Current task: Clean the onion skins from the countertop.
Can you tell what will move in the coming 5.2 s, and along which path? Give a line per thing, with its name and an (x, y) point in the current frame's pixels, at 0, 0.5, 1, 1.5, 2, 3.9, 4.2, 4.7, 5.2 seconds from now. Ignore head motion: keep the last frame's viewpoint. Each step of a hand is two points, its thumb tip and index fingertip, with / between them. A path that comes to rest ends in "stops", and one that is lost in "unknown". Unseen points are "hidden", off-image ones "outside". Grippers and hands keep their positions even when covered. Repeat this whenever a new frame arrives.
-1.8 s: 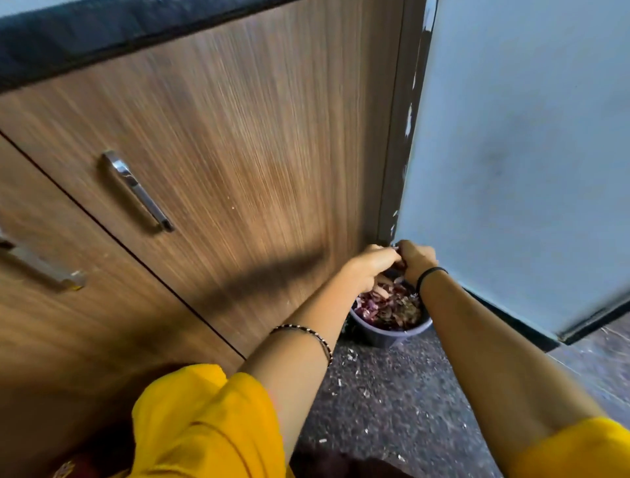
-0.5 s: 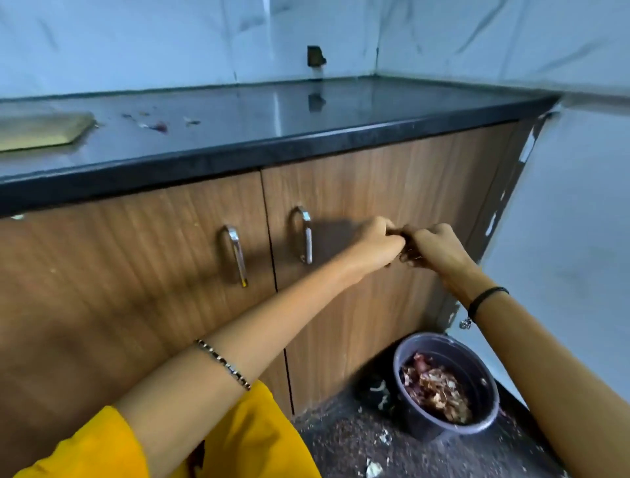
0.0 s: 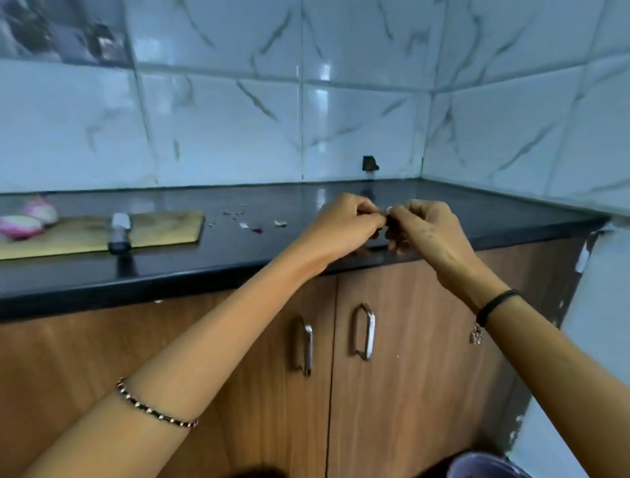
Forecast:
small bunch of onion skin scraps: (254, 226) (254, 226) (227, 219) (233, 216) (235, 215) hidden (286, 226) (284, 221) (285, 221)
wooden cutting board: (93, 234) (93, 234) (94, 235) (84, 238) (61, 236) (45, 233) stops
left hand: (380, 218)/(388, 224) (209, 183)/(218, 185) (179, 198)/(190, 200) (183, 213)/(193, 212) (173, 207)/(178, 211) (170, 208)/(164, 219) stops
right hand: (392, 209)/(387, 228) (250, 244)/(221, 240) (224, 228)/(199, 231) (215, 228)/(206, 219) (206, 229)/(193, 220) (226, 221)/(246, 222) (189, 220)/(200, 210) (201, 219)/(212, 207) (199, 215)/(208, 201)

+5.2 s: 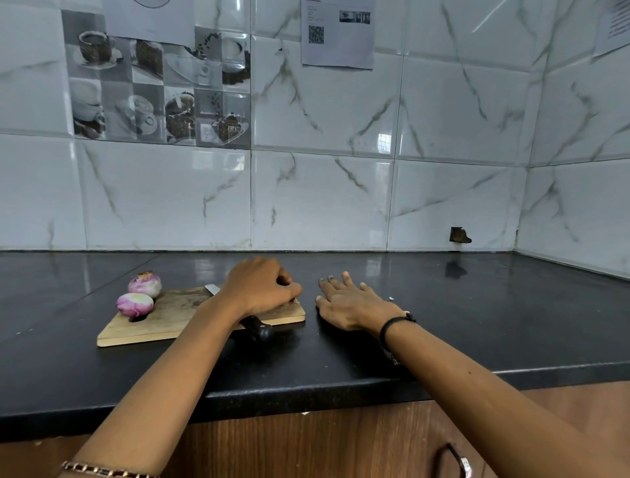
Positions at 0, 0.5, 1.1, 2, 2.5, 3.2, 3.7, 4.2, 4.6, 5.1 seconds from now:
small bunch of onion skin scraps: (392, 302) (387, 306) (381, 310) (383, 315) (376, 312) (369, 317) (363, 321) (443, 303) outside outside
left hand: (296, 287)/(288, 297) (294, 288)/(285, 300) (295, 288)/(287, 296) (294, 287)/(287, 296) (294, 288)/(286, 296) (294, 289)/(285, 296) (295, 292)/(300, 296) (405, 299)/(420, 301) (607, 361)/outside outside
right hand: (317, 296)/(321, 278) (328, 296)/(360, 293) (378, 277)/(364, 288) (386, 288)/(359, 300) (384, 308)/(387, 305) (373, 318)/(345, 311) (379, 312)/(374, 314) (447, 307)/(445, 306) outside outside

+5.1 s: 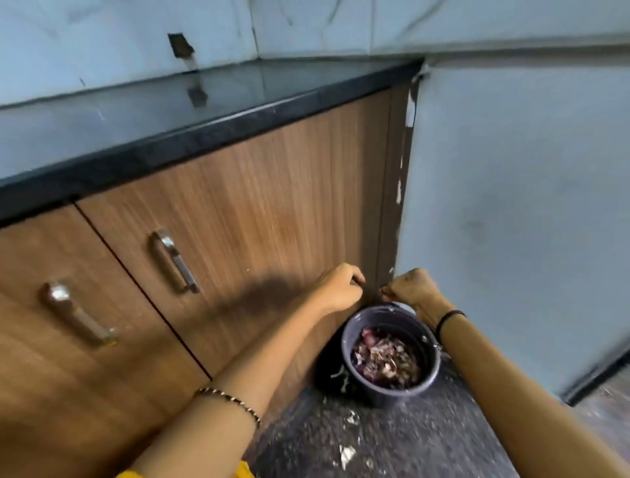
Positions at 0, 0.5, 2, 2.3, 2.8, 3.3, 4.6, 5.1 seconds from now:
left hand: (354, 291)/(364, 286) (358, 321)/(366, 320) outside outside outside outside outside outside
right hand: (386, 292)/(389, 294) (411, 316)/(406, 323) outside outside outside outside outside outside

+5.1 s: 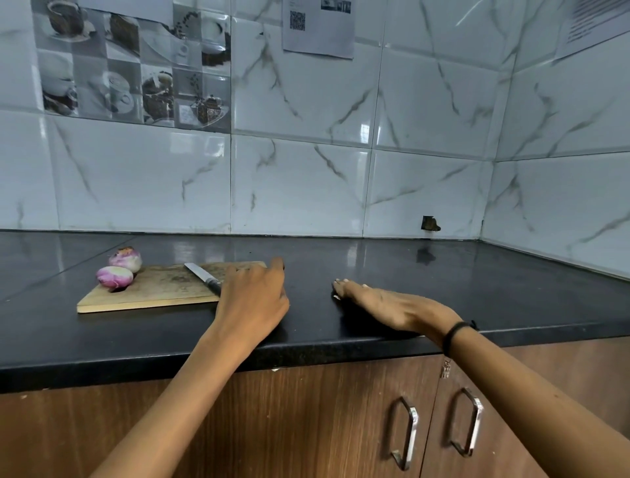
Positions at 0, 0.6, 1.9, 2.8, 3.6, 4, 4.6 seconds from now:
small white onion skin flake: (336, 297) (337, 300) (326, 293) (518, 351) hidden hidden hidden
left hand: (271, 276)/(278, 262) (272, 276)/(280, 262) (275, 275)/(279, 264) (514, 340)/(530, 335) outside outside (582, 423)/(588, 396)
right hand: (342, 283)/(340, 287) (362, 281)/(355, 287) (324, 289)/(350, 301) (519, 349)/(510, 374) outside outside (583, 415)/(587, 424)

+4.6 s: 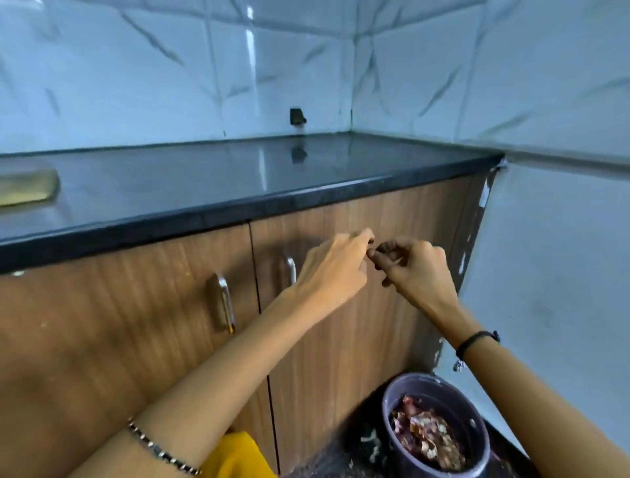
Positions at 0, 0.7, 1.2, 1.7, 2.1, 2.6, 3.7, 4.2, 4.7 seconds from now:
left hand: (364, 255)/(372, 234) (105, 159)/(119, 137) (44, 176)/(63, 152) (49, 178)/(64, 151) (53, 186)/(70, 161) (53, 186)/(70, 160) (126, 180)/(150, 161) (367, 220)/(388, 207) (427, 363)/(435, 362)
right hand: (368, 249)/(374, 257) (176, 177)/(192, 185) (113, 186)/(134, 178) (89, 157)/(93, 172) (147, 187)/(176, 209) (110, 190)/(119, 180) (200, 139)/(160, 163) (396, 222)/(376, 236) (449, 359)/(452, 368)

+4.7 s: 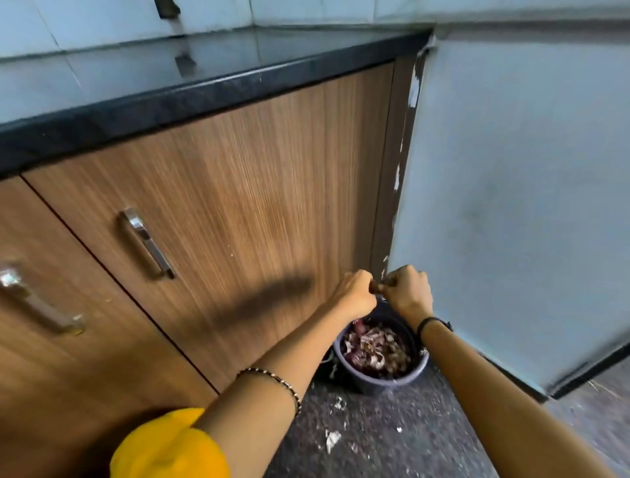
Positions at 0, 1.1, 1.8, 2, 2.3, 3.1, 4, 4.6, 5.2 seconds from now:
left hand: (360, 297)/(369, 294) (215, 214)/(219, 191) outside outside outside outside (352, 302)/(356, 293) (302, 236)/(302, 225) outside
right hand: (384, 287)/(387, 297) (228, 187)/(221, 199) outside outside outside (126, 126)/(100, 121) (380, 300)/(376, 301) (308, 224)/(309, 229) outside

